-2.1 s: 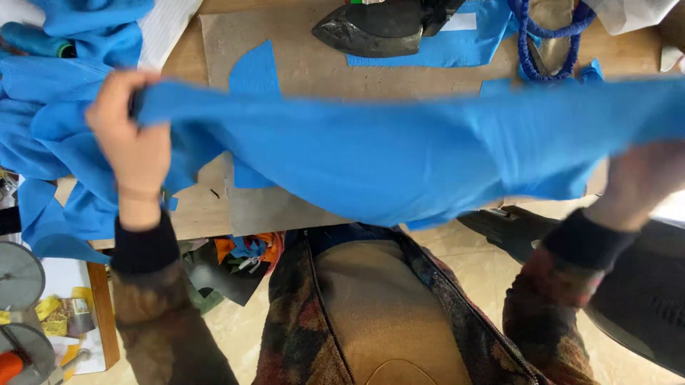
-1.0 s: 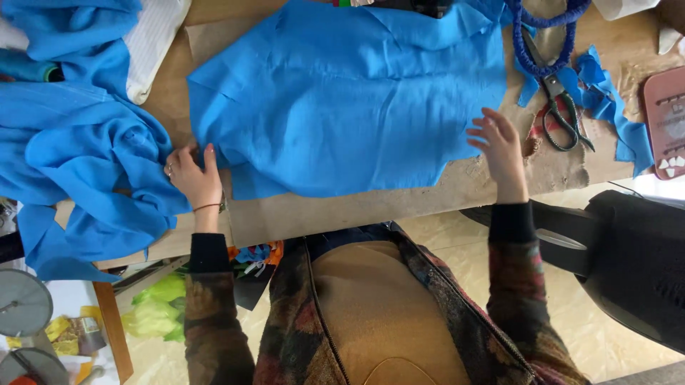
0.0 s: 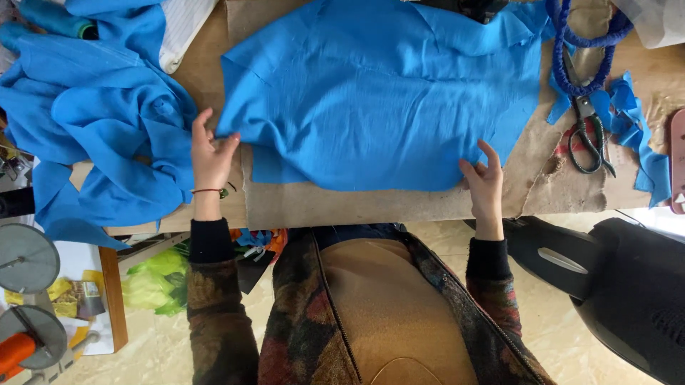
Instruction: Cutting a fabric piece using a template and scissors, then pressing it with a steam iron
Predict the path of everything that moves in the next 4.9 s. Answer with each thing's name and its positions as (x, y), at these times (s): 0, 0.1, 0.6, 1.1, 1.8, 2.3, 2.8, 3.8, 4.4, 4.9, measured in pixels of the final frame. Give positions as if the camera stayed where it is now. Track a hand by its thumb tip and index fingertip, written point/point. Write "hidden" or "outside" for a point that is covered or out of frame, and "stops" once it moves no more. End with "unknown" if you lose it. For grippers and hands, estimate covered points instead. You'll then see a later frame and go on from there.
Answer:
large blue fabric piece: (380, 94) (379, 95) (382, 78) (385, 100) (380, 100) (390, 89) (380, 101) (390, 97) stops
left hand: (236, 133)/(208, 109) (225, 125)/(199, 99) (217, 61)/(198, 41) (248, 111)/(236, 96) (269, 162)/(249, 129) (239, 118)/(238, 112) (260, 145)/(254, 138) (259, 126)/(240, 112) (252, 127)/(236, 113) (255, 128)/(242, 115)
right hand: (464, 161)/(480, 143) (466, 160)/(478, 143) (542, 105)/(552, 94) (514, 134)/(515, 124) (502, 135)/(503, 127) (542, 114)/(546, 107) (503, 134)/(503, 124) (523, 83)/(524, 87) (544, 80)/(547, 80) (538, 87)/(554, 74)

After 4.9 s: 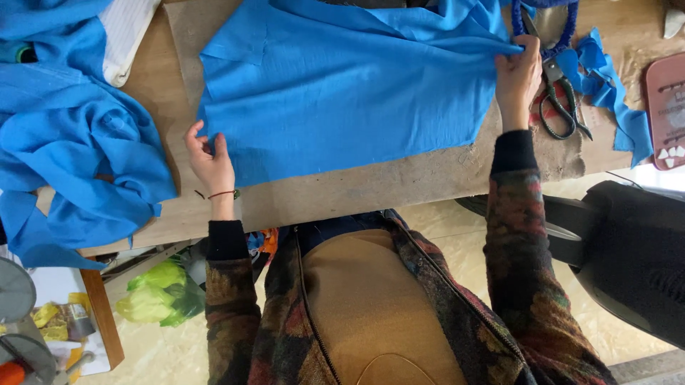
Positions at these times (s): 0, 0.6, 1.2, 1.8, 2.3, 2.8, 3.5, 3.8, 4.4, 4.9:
left hand: (218, 134)/(202, 123) (231, 146)/(214, 131) (226, 152)/(213, 135) (299, 160)/(297, 148) (319, 144)/(306, 135) (415, 152)/(419, 133) (448, 140)/(447, 129) (465, 121)/(477, 96) (462, 128)/(482, 73) (479, 116)/(492, 83)
right hand: (504, 58)/(518, 42) (403, 106)/(409, 90) (398, 95)/(404, 96) (392, 109)/(396, 100) (416, 147)/(425, 141) (498, 106)/(499, 98) (551, 33)/(543, 26) (499, 38)/(509, 35) outside (532, 41)/(535, 17)

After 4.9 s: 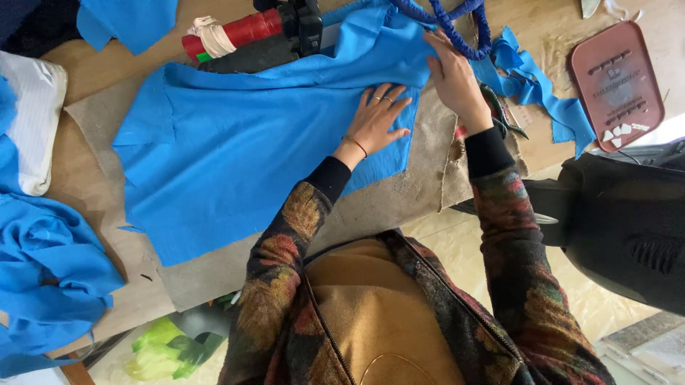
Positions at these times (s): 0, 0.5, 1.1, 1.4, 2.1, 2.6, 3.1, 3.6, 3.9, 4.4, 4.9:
left hand: (407, 132)/(410, 99) (399, 118)/(402, 80) (403, 119)/(411, 85) (403, 119)/(414, 85) (402, 118)/(415, 107) (390, 121)/(395, 107) (393, 119)/(397, 102) (394, 120)/(400, 106) (402, 128)/(402, 107) (415, 156)/(411, 120) (373, 140)/(380, 124)
right hand: (430, 57)/(426, 33) (432, 36)/(433, 57) (409, 30)/(415, 28) (410, 36)/(411, 39) (435, 46)/(430, 34) (413, 95)/(411, 87) (419, 61)/(422, 68) (418, 64)/(420, 64) (422, 62)/(422, 68) (441, 118)/(443, 104) (426, 156)/(429, 140)

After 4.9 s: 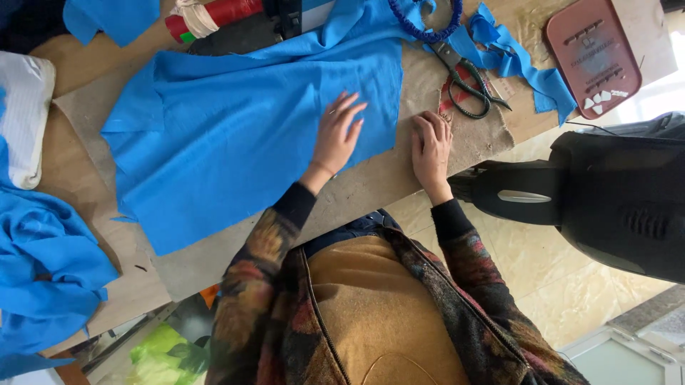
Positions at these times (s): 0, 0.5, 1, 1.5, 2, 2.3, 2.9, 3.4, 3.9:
large blue fabric piece: (262, 126) (262, 127) (256, 127) (254, 126) (256, 129) (258, 128) (250, 129) (243, 130) (239, 131)
left hand: (361, 120)/(366, 104) (289, 196)/(287, 185) (295, 200)/(288, 188) (297, 195)/(285, 177) (297, 195)/(286, 176) (297, 195)/(285, 176) (260, 218)/(232, 197) (158, 233)/(155, 232) (171, 236)/(155, 238)
right hand: (413, 134)/(415, 117) (351, 161)/(339, 150) (336, 169)/(321, 165) (328, 162)/(320, 155) (358, 136)/(371, 118) (359, 126)/(384, 102) (342, 136)/(359, 106) (246, 188)/(227, 183) (217, 187)/(200, 181)

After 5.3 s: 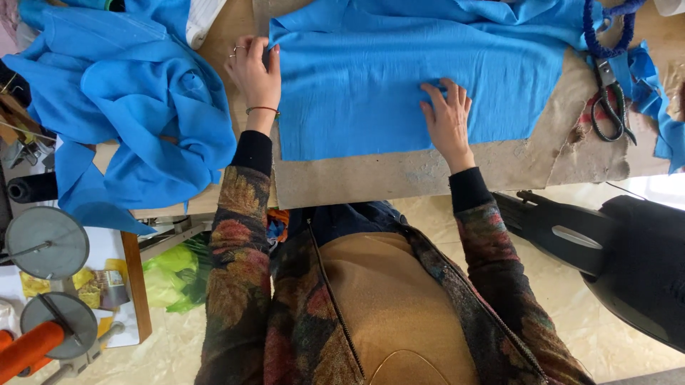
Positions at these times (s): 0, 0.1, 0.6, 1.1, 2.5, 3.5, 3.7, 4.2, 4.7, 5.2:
left hand: (275, 45)/(271, 47) (276, 48)/(269, 42) (372, 103)/(367, 84) (305, 96)/(284, 76) (301, 136)/(305, 125) (424, 165)/(428, 131) (440, 165)/(446, 131) (496, 166)/(510, 133) (521, 154)/(534, 119) (512, 144)/(518, 119)
right hand: (422, 101)/(423, 86) (418, 102)/(420, 86) (415, 105)/(418, 88) (413, 106)/(417, 89) (361, 131)/(351, 121) (506, 130)/(510, 119) (531, 120)/(534, 108) (549, 129)/(559, 113) (550, 127)/(560, 112) (515, 100)/(519, 84)

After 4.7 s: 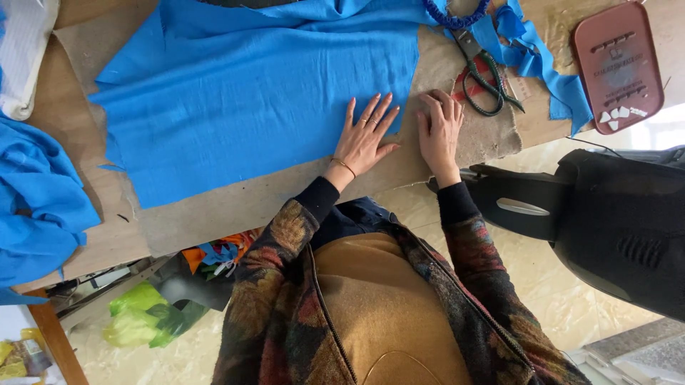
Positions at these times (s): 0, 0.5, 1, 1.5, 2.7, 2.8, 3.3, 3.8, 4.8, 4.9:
left hand: (400, 145)/(400, 107) (397, 134)/(398, 106) (403, 132)/(402, 99) (311, 53)/(312, 45) (304, 28)/(310, 32) (306, 28)/(311, 31) (316, 59)/(317, 41) (347, 120)/(335, 91) (293, 152)/(282, 139) (293, 155)/(282, 142)
right hand: (417, 112)/(421, 95) (360, 96)/(363, 77) (374, 70)/(385, 52) (417, 21)/(415, 13) (412, 13)/(417, 13) (413, 13)/(417, 13) (416, 24)/(416, 19) (349, 100)/(353, 68) stops

